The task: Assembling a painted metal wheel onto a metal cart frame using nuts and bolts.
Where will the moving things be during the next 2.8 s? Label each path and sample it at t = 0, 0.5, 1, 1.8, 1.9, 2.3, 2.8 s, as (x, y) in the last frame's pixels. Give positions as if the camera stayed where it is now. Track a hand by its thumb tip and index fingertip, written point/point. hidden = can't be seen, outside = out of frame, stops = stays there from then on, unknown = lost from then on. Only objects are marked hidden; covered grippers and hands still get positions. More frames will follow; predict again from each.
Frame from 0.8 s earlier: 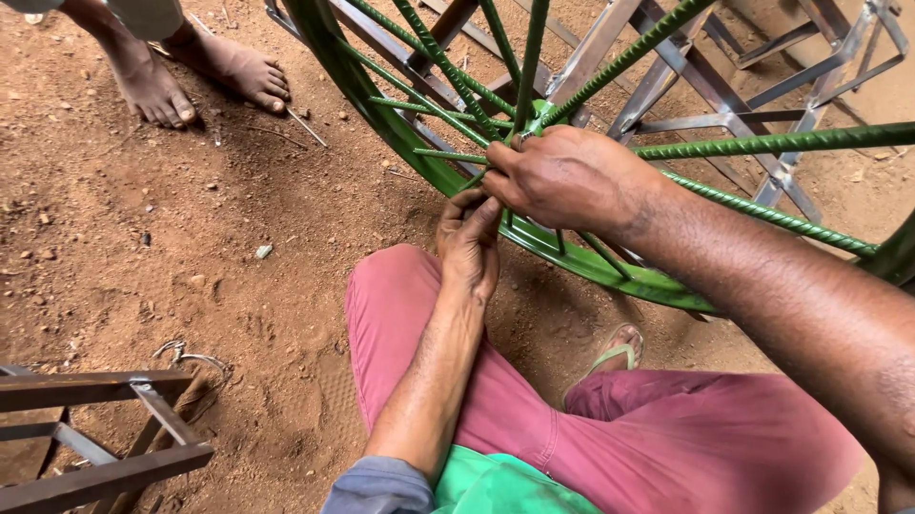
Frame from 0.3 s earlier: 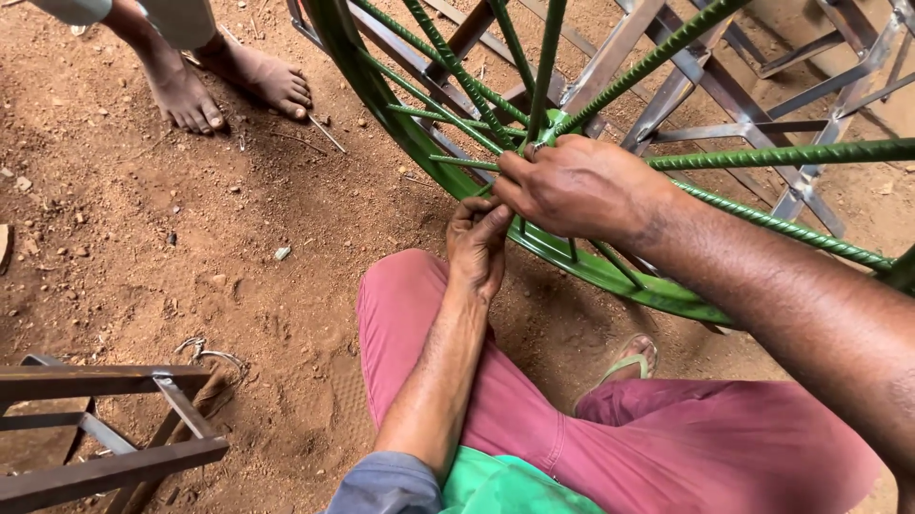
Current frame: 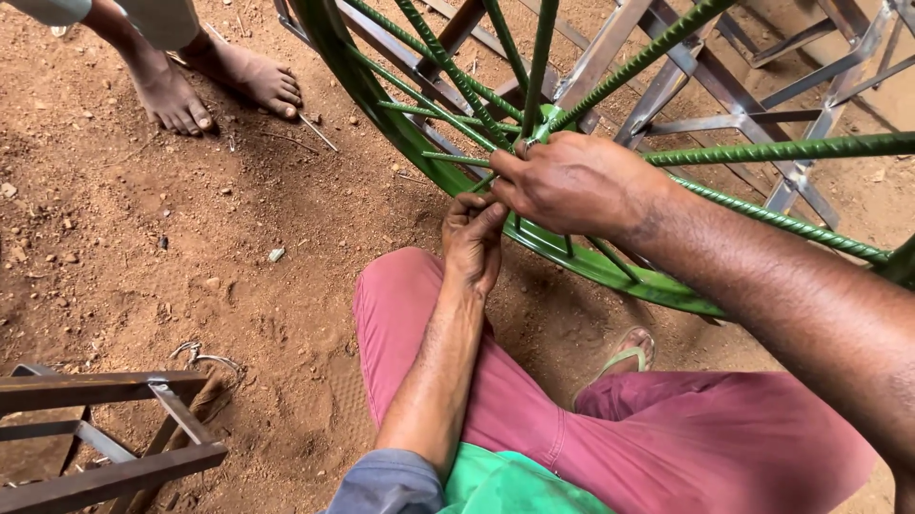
small metal nut: (523, 146) (525, 146) (524, 153) (527, 148) (523, 147) (508, 146) (484, 138)
left hand: (495, 206)/(482, 200) (496, 207)/(481, 201) (498, 205)/(484, 201) (493, 200)/(483, 177) (490, 199)/(485, 178) (491, 198)/(494, 183) (471, 202)/(467, 181)
right hand: (518, 191)/(517, 181) (522, 194)/(519, 181) (526, 191)/(525, 179) (521, 187)/(528, 171) (516, 189)/(526, 171) (499, 192)/(515, 163) (486, 200)/(487, 156)

